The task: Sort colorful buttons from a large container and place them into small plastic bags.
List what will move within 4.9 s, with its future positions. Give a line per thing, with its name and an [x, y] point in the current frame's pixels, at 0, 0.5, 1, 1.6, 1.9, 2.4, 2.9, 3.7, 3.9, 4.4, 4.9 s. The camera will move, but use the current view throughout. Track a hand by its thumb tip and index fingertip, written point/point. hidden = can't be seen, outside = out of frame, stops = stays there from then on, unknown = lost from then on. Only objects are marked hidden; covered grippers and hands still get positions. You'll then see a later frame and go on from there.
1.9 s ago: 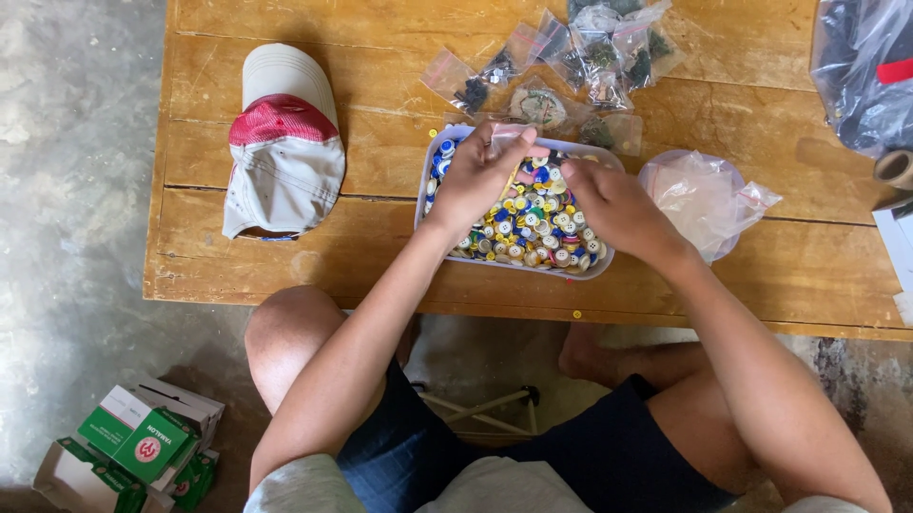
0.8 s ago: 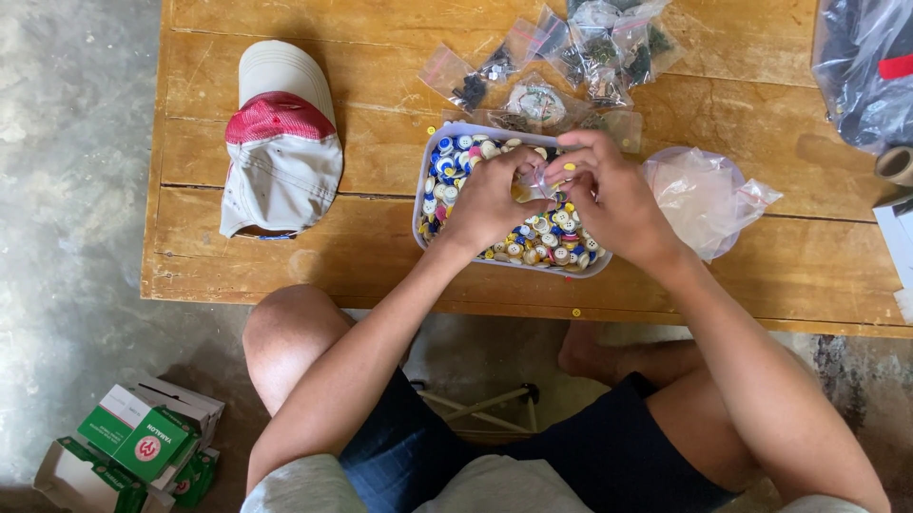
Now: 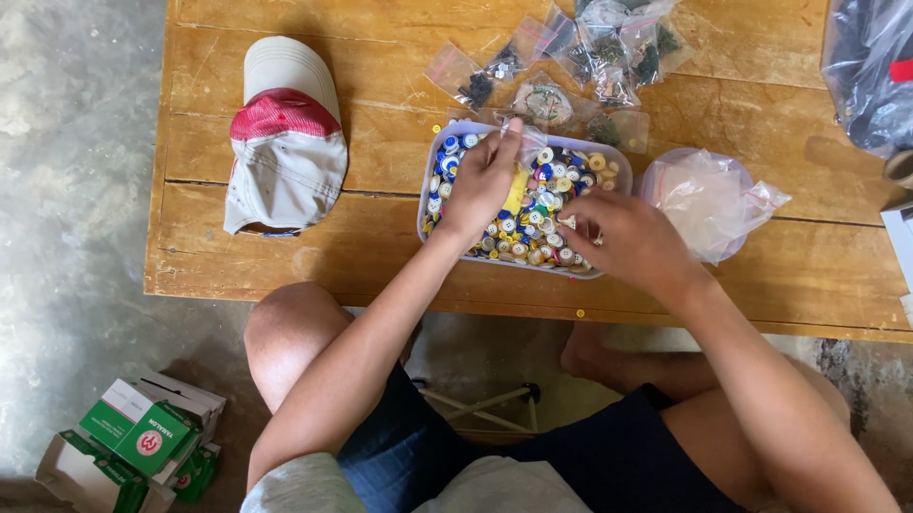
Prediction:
small zip bag of yellow buttons: [519, 168] [508, 160] [499, 141] [513, 154] [518, 153] [518, 155] [524, 159] [554, 174] [534, 152] [518, 150] [517, 151]
lavender tub of mixed buttons: [524, 202] [524, 202] [526, 198] [540, 234] stops
left hand: [507, 132]/[519, 156] [524, 142]/[515, 135] [529, 141]/[504, 130] [534, 129]/[523, 135] [537, 134]/[526, 137] [533, 136]/[527, 138] [530, 133]/[537, 147] [571, 184]/[575, 152] [531, 134]/[546, 122] [527, 131]/[528, 131] [542, 151]/[530, 136]
right hand: [569, 227]/[561, 216] [568, 231]/[568, 213] [529, 271]/[531, 268] [548, 252]/[542, 241] [546, 256]/[540, 246] [547, 252]/[543, 248] [559, 220]/[553, 210] [601, 175]/[586, 158] [571, 200]/[565, 192] [563, 251]/[559, 244] [543, 271]/[534, 258]

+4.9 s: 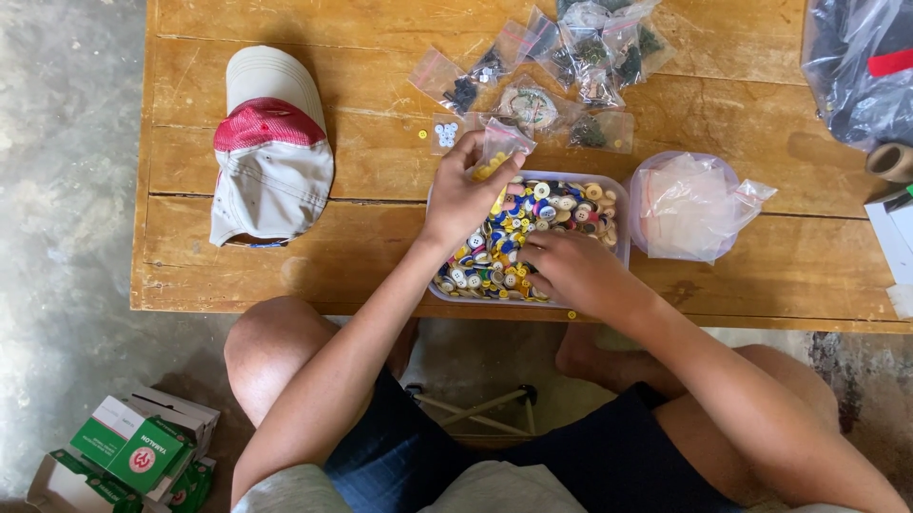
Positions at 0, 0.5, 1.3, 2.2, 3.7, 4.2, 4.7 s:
small zip bag of yellow buttons: [499, 157] [510, 163] [523, 179] [519, 178] [522, 207] [528, 216] [536, 201]
left hand: [524, 156]/[512, 141] [519, 160]/[509, 141] [540, 205]/[531, 167] [546, 199]/[537, 177] [529, 223]/[538, 205] [534, 232]/[544, 218] [547, 220]/[559, 204]
right hand: [531, 275]/[522, 263] [530, 278]/[517, 270] [560, 210]/[551, 202] [558, 204]/[552, 195] [549, 279]/[546, 284] [546, 258]/[550, 247] [557, 232]/[558, 217]

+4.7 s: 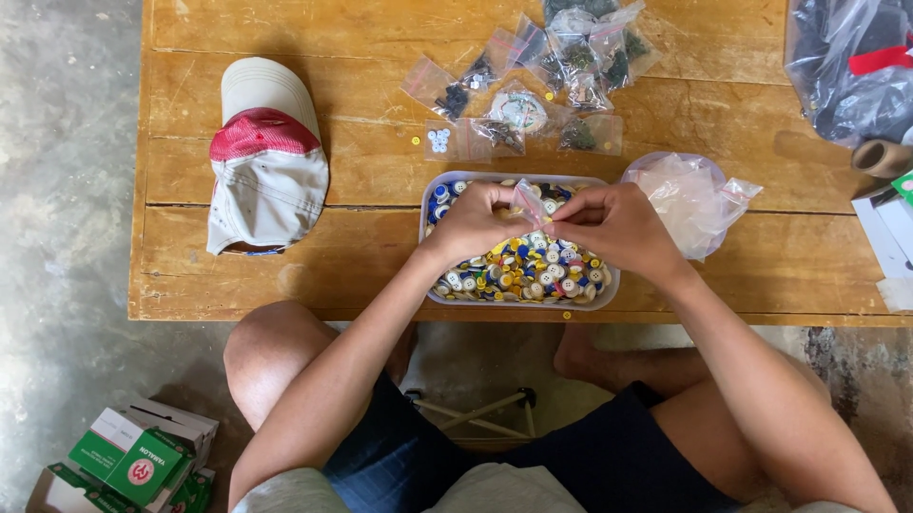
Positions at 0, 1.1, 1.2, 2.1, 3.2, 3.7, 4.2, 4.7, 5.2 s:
small zip bag of yellow buttons: [526, 205] [529, 205] [529, 206] [492, 174] [501, 179] [504, 178] [513, 174] [522, 188] [528, 197]
small yellow button: [548, 219] [554, 193] [546, 206] hidden hidden hidden hidden hidden hidden
small yellow button: hidden hidden hidden hidden hidden hidden [549, 192] [568, 171] [547, 187]
left hand: [537, 223]/[549, 208] [548, 224]/[549, 198] [550, 225]/[550, 199] [525, 148]/[522, 157] [534, 166]/[528, 164] [541, 177]/[532, 171] [540, 196]/[536, 171] [544, 198]/[540, 177] [552, 212]/[547, 187]
right hand: [547, 235]/[548, 220] [567, 191]/[559, 184] [559, 196]/[549, 186] [543, 275]/[532, 257] [547, 274]/[537, 261] [541, 272]/[536, 268] [554, 197]/[548, 192] [570, 180]/[571, 170] [559, 190]/[555, 182]

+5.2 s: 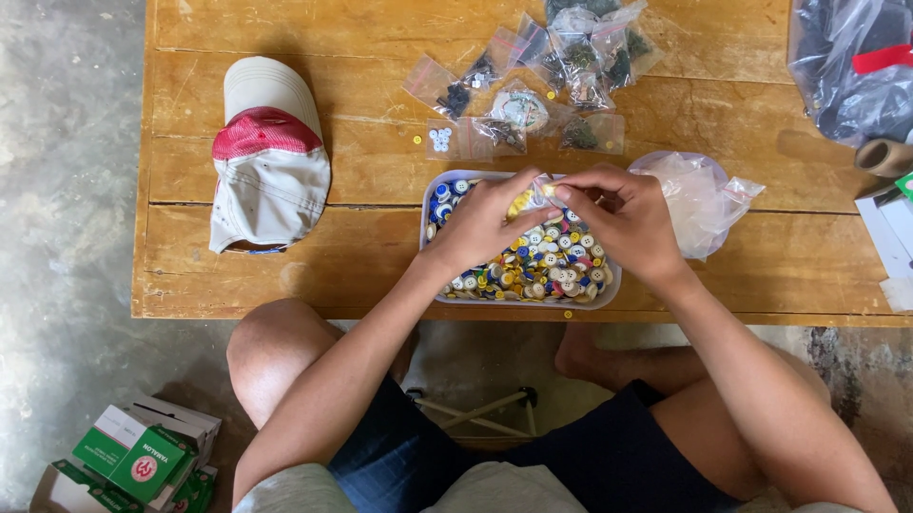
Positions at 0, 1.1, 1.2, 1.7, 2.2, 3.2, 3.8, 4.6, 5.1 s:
small zip bag of yellow buttons: [529, 198] [503, 162] [499, 165] [501, 166] [499, 169] [503, 172] [504, 173] [515, 216] [517, 242]
left hand: [553, 213]/[549, 188] [496, 133]/[509, 119] [494, 133]/[500, 116] [508, 138]/[510, 109] [507, 138]/[506, 111] [515, 143]/[512, 115] [518, 145]/[515, 116] [528, 230]/[519, 207] [496, 223]/[518, 229]
right hand: [561, 191]/[556, 183] [543, 266]/[541, 252] [541, 267]/[542, 250] [504, 246]/[502, 241] [520, 249]/[521, 250] [526, 253]/[525, 243] [516, 262]/[526, 254] [543, 239]/[543, 230] [555, 239]/[554, 234]

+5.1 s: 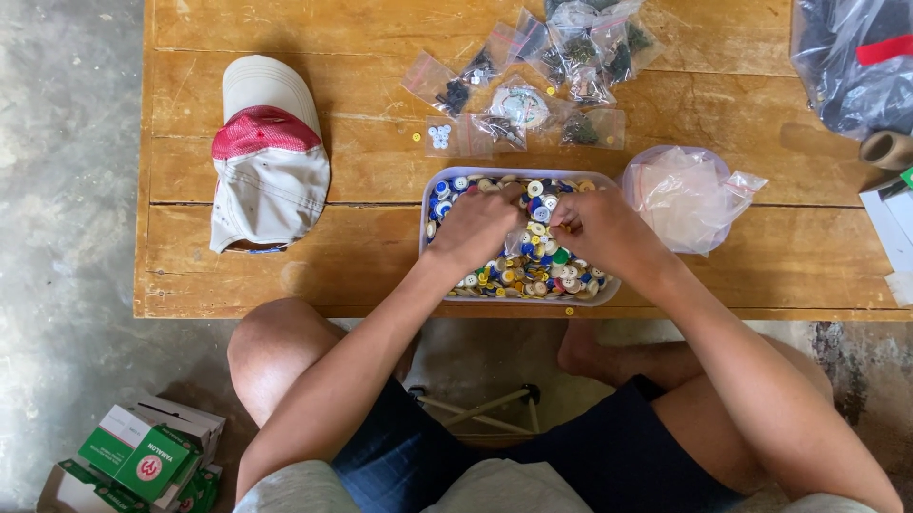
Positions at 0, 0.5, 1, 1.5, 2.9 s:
small zip bag of yellow buttons: [515, 237] [517, 239] [521, 241] [502, 194] [501, 186]
left hand: [493, 218]/[516, 223] [498, 221]/[513, 227] [497, 229]/[517, 229] [530, 202]/[533, 191] [534, 206]/[528, 183]
right hand: [552, 234]/[551, 228] [549, 233]/[553, 227] [551, 235]/[552, 226] [546, 219]/[536, 201] [540, 215]/[536, 202]

